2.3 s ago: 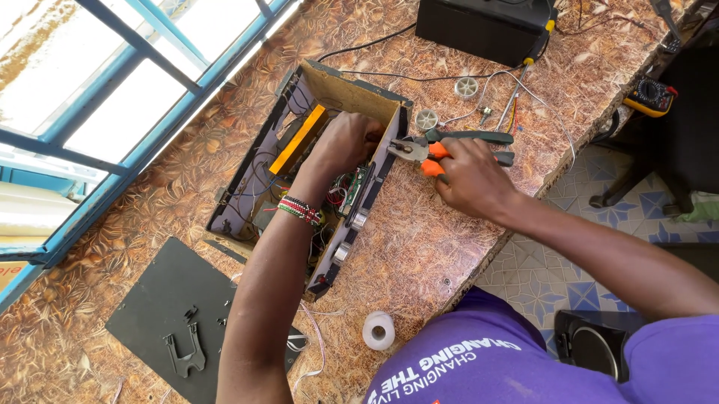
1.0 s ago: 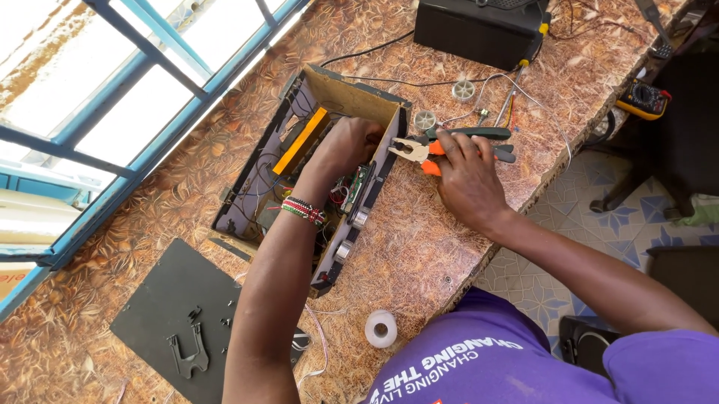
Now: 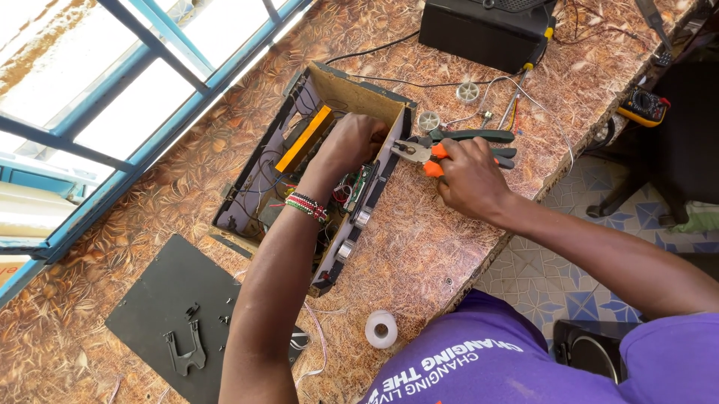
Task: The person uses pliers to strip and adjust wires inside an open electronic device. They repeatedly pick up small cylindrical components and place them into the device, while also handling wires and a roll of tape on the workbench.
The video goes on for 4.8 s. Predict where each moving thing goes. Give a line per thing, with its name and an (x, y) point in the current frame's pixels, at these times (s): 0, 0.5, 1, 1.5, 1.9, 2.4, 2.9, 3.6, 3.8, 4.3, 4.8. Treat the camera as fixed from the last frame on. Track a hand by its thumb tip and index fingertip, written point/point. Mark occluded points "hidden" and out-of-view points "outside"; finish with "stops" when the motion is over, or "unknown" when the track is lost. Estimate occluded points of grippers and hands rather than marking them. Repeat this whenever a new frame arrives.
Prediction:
orange-handled pliers: (435, 159) (437, 165) (436, 159) (435, 157) (435, 162) (434, 164) (433, 163) (470, 231) stops
round silver knob: (429, 121) (429, 121) (429, 121) (429, 121) (429, 121) (429, 121) (429, 121) (429, 121) (433, 136) (474, 145) (462, 184)
left hand: (380, 147)/(387, 143) (378, 145)/(386, 143) (379, 147)/(387, 142) (379, 149)/(385, 143) (379, 148)/(386, 144) (380, 148)/(387, 144) (380, 148)/(385, 145) (394, 150)/(394, 148) (400, 150)/(394, 159) (391, 161)/(389, 160) (400, 156)/(413, 165)
right hand: (442, 177)/(446, 172) (445, 184)/(448, 182) (451, 174)/(449, 173) (446, 170)/(449, 167) (443, 185)/(446, 178) (444, 186)/(446, 180) (442, 185)/(446, 180) (447, 205)/(450, 196) (451, 131)/(433, 125) (489, 137)/(464, 137) (472, 197)/(460, 167)

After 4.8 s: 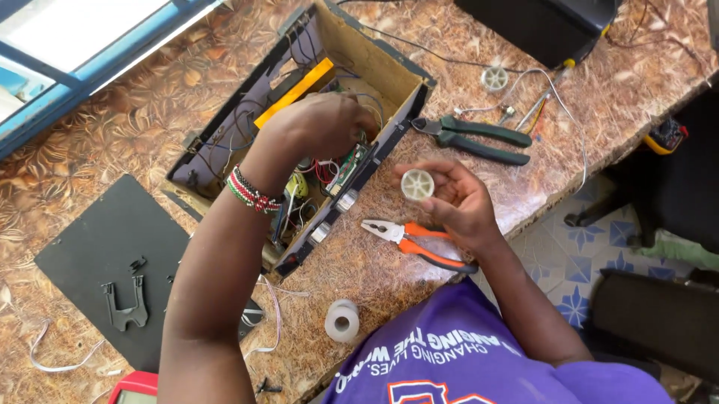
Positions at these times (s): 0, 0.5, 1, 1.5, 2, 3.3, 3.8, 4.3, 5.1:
round silver knob: (417, 185) (399, 180) (400, 169) (402, 163) (395, 160) (390, 163) (390, 164) (389, 165) (382, 168)
left hand: (357, 137)/(370, 150) (365, 127)/(378, 136) (354, 124)/(382, 120) (357, 131)/(376, 126) (354, 130)/(378, 131) (362, 143)/(383, 139) (355, 149)/(379, 145) (357, 149)/(378, 146) (363, 157)/(387, 156)
right hand: (419, 207)/(416, 168) (390, 193)/(395, 156) (396, 186)/(406, 156) (401, 181)/(404, 147) (396, 181)/(398, 148) (386, 180)/(392, 144) (384, 178)/(391, 145) (384, 180)/(398, 156) (377, 180)/(388, 158)

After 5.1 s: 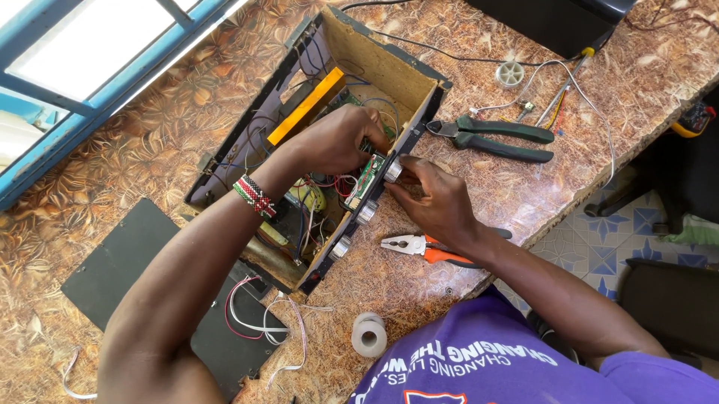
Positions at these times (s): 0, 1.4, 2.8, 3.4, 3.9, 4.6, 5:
round silver knob: (393, 171) (393, 161) (402, 157) stops
round silver knob: (509, 74) (451, 156) (434, 168) (442, 160) (437, 173) (415, 169) (413, 167)
left hand: (372, 160)/(397, 157) (385, 116)/(387, 128) (367, 149)/(387, 138) (363, 142)/(383, 138) stops
right hand: (388, 182)/(398, 160) (429, 178)/(429, 145) (410, 155)/(406, 156) (412, 148)/(417, 142) (404, 162)/(409, 162) (380, 177)/(402, 145) (389, 175)/(405, 149)

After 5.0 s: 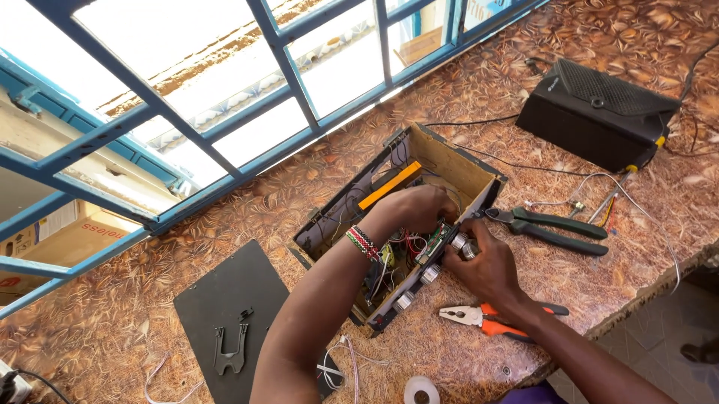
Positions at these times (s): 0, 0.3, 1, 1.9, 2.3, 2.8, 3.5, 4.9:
round silver knob: (460, 241) (459, 239) (456, 241) hidden hidden hidden hidden (478, 271)
round silver knob: (469, 250) (468, 248) (468, 249) (460, 240) (459, 244) (471, 245) hidden (510, 259)
right hand: (447, 255)/(462, 236) (439, 251)/(456, 231) (440, 252)/(457, 233) (440, 242)/(460, 237) (437, 245)/(466, 237) (453, 241)/(457, 245) (446, 239)/(449, 236) (498, 276)/(519, 242)

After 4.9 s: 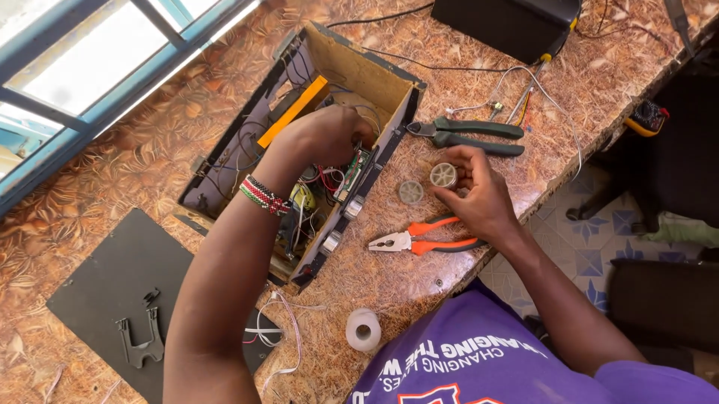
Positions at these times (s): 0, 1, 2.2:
round silver knob: (444, 175) (419, 179) (389, 174)
right hand: (433, 195)/(451, 154) (417, 196)/(419, 159) (378, 192)/(396, 168)

